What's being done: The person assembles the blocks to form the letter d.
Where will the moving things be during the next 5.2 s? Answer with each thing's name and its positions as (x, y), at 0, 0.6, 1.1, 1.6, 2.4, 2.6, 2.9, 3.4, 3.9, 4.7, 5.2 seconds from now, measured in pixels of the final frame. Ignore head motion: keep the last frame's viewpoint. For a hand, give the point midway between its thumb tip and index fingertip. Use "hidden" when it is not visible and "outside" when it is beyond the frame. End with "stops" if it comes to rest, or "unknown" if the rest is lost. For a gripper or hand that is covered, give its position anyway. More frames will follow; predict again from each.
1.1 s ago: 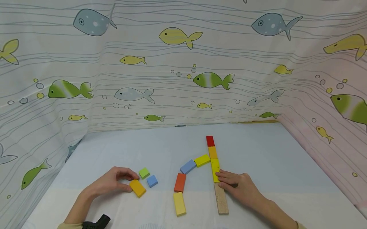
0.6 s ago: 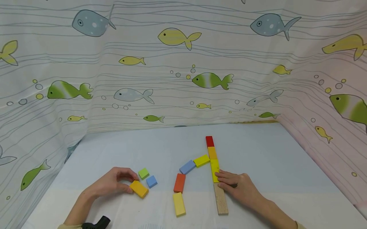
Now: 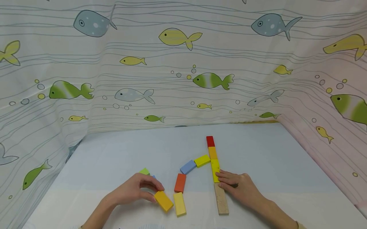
orange rectangular block: (164, 201) (188, 212) (195, 218) stops
left hand: (155, 196) (178, 208) (187, 215) (189, 220) (188, 220) (189, 219) (189, 218) (180, 203) (151, 176) (142, 175) (141, 174)

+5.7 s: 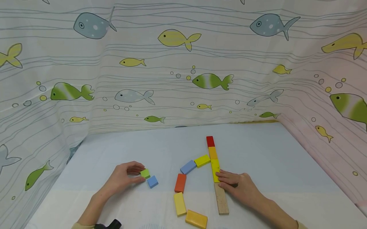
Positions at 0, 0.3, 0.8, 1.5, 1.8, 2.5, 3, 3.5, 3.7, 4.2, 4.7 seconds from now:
small green square block: (145, 174) (147, 172) (153, 171) (188, 193) (207, 211) (214, 223) stops
left hand: (141, 174) (142, 173) (149, 173) (184, 196) (205, 214) (211, 225) stops

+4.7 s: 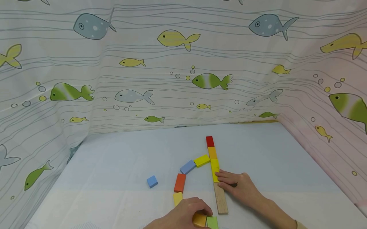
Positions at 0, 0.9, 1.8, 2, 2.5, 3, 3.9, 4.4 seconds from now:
small blue square block: (152, 181) (152, 181) (152, 181) (153, 180) (155, 179) (169, 175) (220, 218) (222, 223)
left hand: (209, 223) (154, 180) (151, 182) (151, 182) (154, 181) (168, 177) (220, 220) (222, 228)

